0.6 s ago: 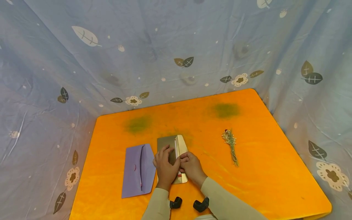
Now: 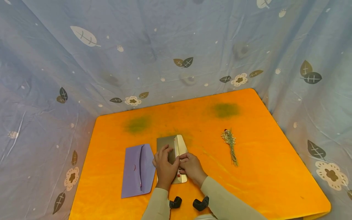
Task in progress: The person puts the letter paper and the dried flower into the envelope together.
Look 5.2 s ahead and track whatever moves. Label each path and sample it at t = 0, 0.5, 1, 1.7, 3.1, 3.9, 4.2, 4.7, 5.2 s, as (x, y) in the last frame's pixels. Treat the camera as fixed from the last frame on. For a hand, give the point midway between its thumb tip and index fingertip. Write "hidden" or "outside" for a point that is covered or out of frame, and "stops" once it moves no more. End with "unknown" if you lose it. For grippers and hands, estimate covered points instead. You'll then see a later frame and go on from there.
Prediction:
dried flower bunch: (230, 144) (230, 144) (230, 144) (230, 144) (229, 141) (229, 143) (225, 144) (222, 145) (220, 144)
right hand: (178, 161) (178, 162) (180, 168) (190, 162) (227, 143) (234, 141) (230, 143) (227, 143) (224, 142)

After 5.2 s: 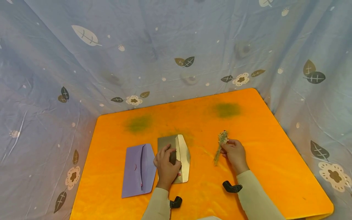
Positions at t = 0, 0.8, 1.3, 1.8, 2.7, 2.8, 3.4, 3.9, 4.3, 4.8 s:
dried flower bunch: (221, 144) (213, 146) (207, 147) (202, 148) (194, 150) (193, 151) (193, 148) (190, 150) (186, 150) (186, 149)
right hand: (226, 142) (218, 145) (214, 148) (209, 150) (197, 150) (196, 150) (197, 149) (192, 150) stops

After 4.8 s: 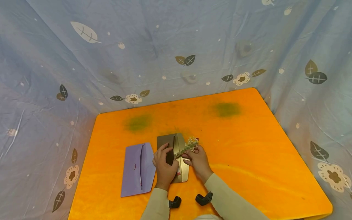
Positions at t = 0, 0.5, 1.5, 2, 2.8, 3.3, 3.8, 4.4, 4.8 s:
dried flower bunch: (186, 149) (187, 149) (191, 146) (189, 148) (182, 155) (181, 154) (180, 154) (179, 153) (178, 153)
right hand: (190, 150) (192, 150) (197, 145) (194, 147) (186, 152) (184, 151) (184, 151) (183, 151) (182, 153)

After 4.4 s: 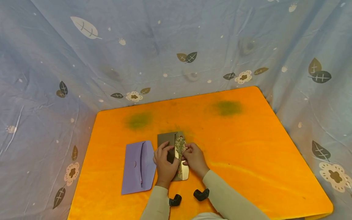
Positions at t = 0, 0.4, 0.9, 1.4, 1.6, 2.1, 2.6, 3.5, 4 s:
right hand: (184, 150) (183, 152) (179, 155) (177, 154) (176, 153) (176, 153) (175, 151) (175, 151) (181, 152)

